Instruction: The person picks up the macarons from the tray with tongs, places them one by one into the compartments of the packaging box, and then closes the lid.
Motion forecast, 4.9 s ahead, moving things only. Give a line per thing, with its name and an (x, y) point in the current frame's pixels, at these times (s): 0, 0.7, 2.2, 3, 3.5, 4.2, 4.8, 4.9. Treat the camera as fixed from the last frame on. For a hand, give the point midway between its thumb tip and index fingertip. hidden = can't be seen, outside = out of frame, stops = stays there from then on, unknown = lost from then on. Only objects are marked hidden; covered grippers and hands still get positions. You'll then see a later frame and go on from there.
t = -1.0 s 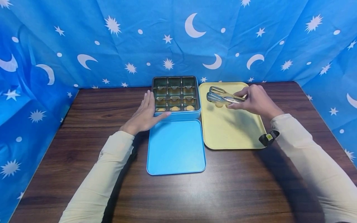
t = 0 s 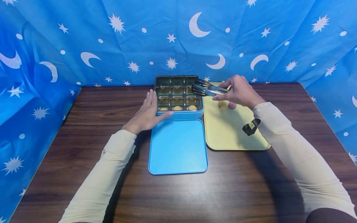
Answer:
metal tongs: (209, 89) (236, 104) (243, 113) (241, 109) (236, 104) (230, 98) (220, 92) (218, 91)
yellow macaron: (217, 101) (231, 114) (231, 113) (230, 108) (225, 103) (219, 96) (210, 91) (207, 91)
right hand: (207, 94) (235, 109) (241, 119) (239, 114) (236, 110) (228, 104) (219, 99) (216, 97)

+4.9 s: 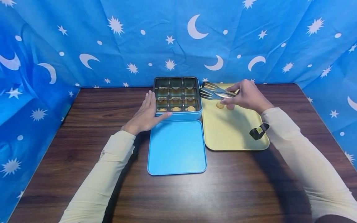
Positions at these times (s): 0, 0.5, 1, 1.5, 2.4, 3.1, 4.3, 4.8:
metal tongs: (216, 92) (204, 91) (205, 90) (225, 95) (231, 103) stops
yellow macaron: (205, 92) (193, 91) (190, 98) stops
right hand: (214, 98) (202, 96) (204, 95) (223, 102) (229, 108) stops

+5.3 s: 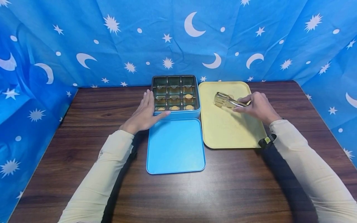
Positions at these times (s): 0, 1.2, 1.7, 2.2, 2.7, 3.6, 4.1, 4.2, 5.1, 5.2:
metal tongs: (230, 102) (230, 102) (230, 98) (225, 91) (212, 86) (182, 89) (192, 85) (197, 85) (238, 99) (241, 100)
yellow macaron: (219, 102) (219, 101) (220, 96) (214, 89) (201, 85) (173, 89) (174, 98) stops
right hand: (227, 106) (227, 107) (227, 104) (220, 99) (208, 91) (181, 94) (191, 91) (196, 90) (236, 105) (238, 107)

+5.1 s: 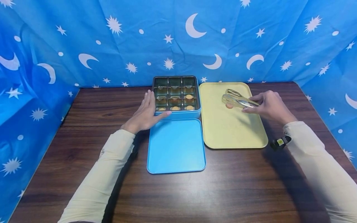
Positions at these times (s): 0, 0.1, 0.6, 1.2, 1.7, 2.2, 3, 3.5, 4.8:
metal tongs: (239, 100) (241, 101) (243, 105) (243, 105) (239, 105) (239, 104) (234, 99) (229, 95) (202, 88)
pink macaron: (230, 105) (230, 105) (230, 105) (230, 105) (229, 104) (229, 103) (224, 98) (218, 93) (192, 87)
right hand: (236, 106) (238, 107) (242, 110) (241, 110) (236, 111) (236, 110) (232, 105) (226, 102) (201, 93)

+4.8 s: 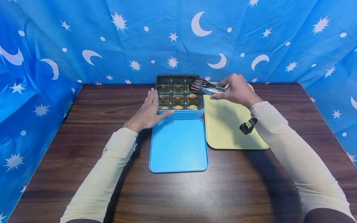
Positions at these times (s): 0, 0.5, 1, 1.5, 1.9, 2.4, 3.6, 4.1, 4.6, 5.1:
metal tongs: (206, 87) (187, 87) (176, 88) (184, 84) (214, 83) (245, 92) (256, 103) (256, 104) (255, 104) (256, 100)
pink macaron: (196, 86) (179, 85) (168, 87) (163, 97) stops
right hand: (205, 92) (187, 93) (175, 93) (183, 90) (212, 89) (241, 98) (252, 109) (252, 110) (251, 109) (252, 107)

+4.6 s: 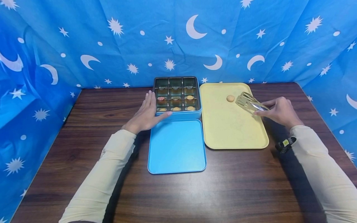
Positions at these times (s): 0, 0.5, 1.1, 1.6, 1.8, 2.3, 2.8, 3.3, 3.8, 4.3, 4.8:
metal tongs: (252, 103) (252, 100) (248, 94) (233, 89) (224, 87) (208, 83) (198, 81) (207, 78) (232, 86) (242, 97) (241, 99)
green macaron: (242, 101) (242, 98) (237, 92) (222, 87) (214, 86) (199, 82) (190, 81) (189, 87) stops
right hand: (248, 109) (249, 106) (245, 101) (229, 96) (221, 93) (205, 89) (197, 87) (204, 85) (229, 93) (239, 102) (237, 104)

